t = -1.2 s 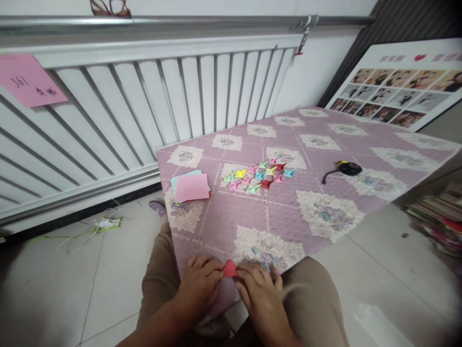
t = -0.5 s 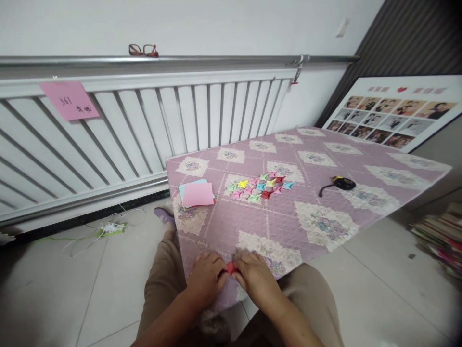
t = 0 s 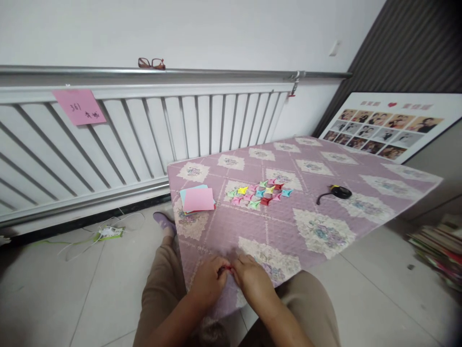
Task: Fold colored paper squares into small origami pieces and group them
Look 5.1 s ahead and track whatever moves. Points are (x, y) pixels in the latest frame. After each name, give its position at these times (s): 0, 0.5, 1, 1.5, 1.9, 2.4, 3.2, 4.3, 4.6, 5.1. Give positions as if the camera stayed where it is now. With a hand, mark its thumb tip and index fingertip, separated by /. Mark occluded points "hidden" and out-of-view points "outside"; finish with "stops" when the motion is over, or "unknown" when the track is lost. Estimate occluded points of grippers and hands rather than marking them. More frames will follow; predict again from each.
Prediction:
red origami piece: (230, 268) (232, 274) (232, 282) (226, 286) (226, 283) (229, 285) (230, 284) (231, 278) (234, 274) (235, 274)
left hand: (223, 272)/(230, 267) (225, 281)/(236, 274) (227, 288)/(232, 292) (219, 290)/(223, 298) (227, 293)/(227, 281) (229, 290)/(230, 290) (233, 295)/(229, 301) unknown
right hand: (235, 267)/(234, 270) (236, 271)/(237, 276) (235, 278)/(237, 283) (235, 295)/(225, 298) (228, 295)/(224, 296) (229, 294)/(226, 297) (232, 278)/(229, 275) (232, 267)/(232, 278) (236, 270)/(238, 281) (241, 274)/(236, 278)

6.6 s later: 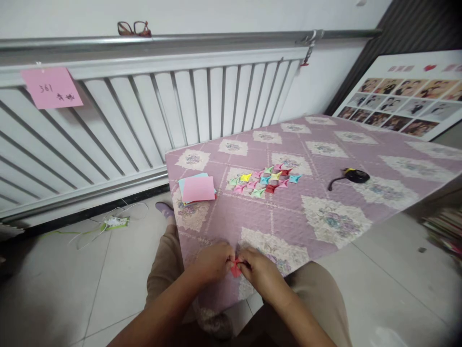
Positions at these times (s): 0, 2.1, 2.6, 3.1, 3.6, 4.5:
left hand: (229, 263)/(232, 265) (231, 273)/(235, 273) (231, 283)/(236, 271) (229, 287)/(235, 271) (230, 265)/(232, 263) (229, 263)/(232, 267)
right hand: (243, 265)/(240, 267) (247, 277)/(237, 269) (248, 286)/(235, 270) (247, 286)/(238, 271) (243, 267)/(242, 261) (242, 265)/(240, 267)

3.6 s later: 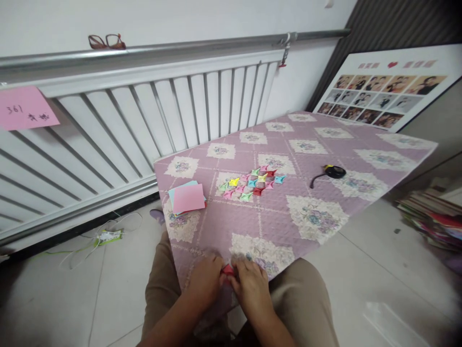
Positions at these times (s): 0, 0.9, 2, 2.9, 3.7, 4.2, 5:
left hand: (221, 273)/(223, 270) (220, 271)/(223, 275) (221, 277)/(225, 282) (221, 273)/(218, 279) (220, 273)/(219, 273) (217, 274)/(217, 275) (219, 273)/(218, 270)
right hand: (234, 273)/(232, 267) (233, 272)/(230, 275) (230, 281)/(227, 282) (233, 272)/(235, 276) (233, 270)/(236, 276) (229, 292)/(222, 276) (226, 287)/(223, 274)

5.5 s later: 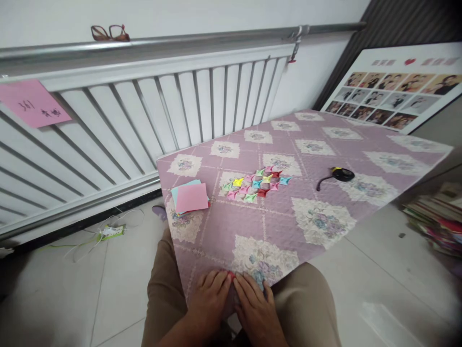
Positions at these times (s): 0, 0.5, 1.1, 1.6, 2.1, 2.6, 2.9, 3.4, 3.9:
left hand: (224, 293)/(230, 276) (222, 296)/(230, 276) (223, 298)/(228, 276) (217, 295)/(225, 281) (226, 280)/(229, 281) (222, 271)/(228, 277) (218, 270)/(221, 272) (218, 276)/(223, 275) (220, 275)/(227, 273)
right hand: (242, 298)/(230, 279) (244, 304)/(232, 281) (242, 303)/(234, 280) (240, 280)/(235, 280) (236, 279)/(233, 282) (239, 276)/(237, 284) (245, 273)/(245, 278) (244, 274)/(241, 277) (239, 275)/(230, 271)

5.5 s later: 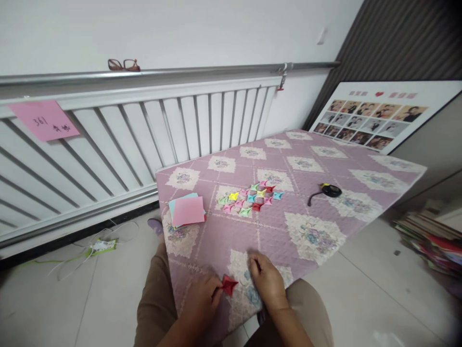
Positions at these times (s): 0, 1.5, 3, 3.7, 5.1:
red origami piece: (229, 284) (231, 217) stops
pink paper square: (188, 210) (188, 210) (183, 204) (223, 273) (228, 286)
right hand: (253, 261)/(249, 259) (255, 259)/(251, 258) (253, 256)/(252, 253) (253, 260)/(251, 257) (247, 303)/(242, 301)

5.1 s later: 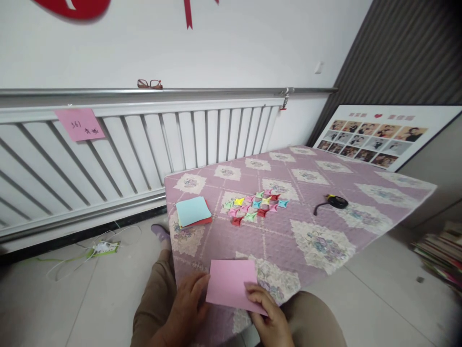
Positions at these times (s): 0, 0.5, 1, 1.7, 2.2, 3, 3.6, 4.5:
pink paper square: (233, 284) (228, 280) (227, 278) (226, 276) (226, 276) (225, 276) (224, 278) (231, 275)
left hand: (202, 298)/(210, 280) (208, 292)/(210, 294) (207, 279)/(203, 288) (208, 278)/(204, 287) (207, 276)/(205, 284) (207, 275)/(205, 282) (206, 277)/(205, 274) (224, 298)/(224, 294)
right hand: (252, 303)/(248, 301) (247, 300)/(245, 295) (245, 282)/(248, 273) (243, 277)/(247, 278) (244, 277)/(247, 278) (244, 277)/(247, 279) (245, 280)/(247, 279) (235, 301)/(228, 286)

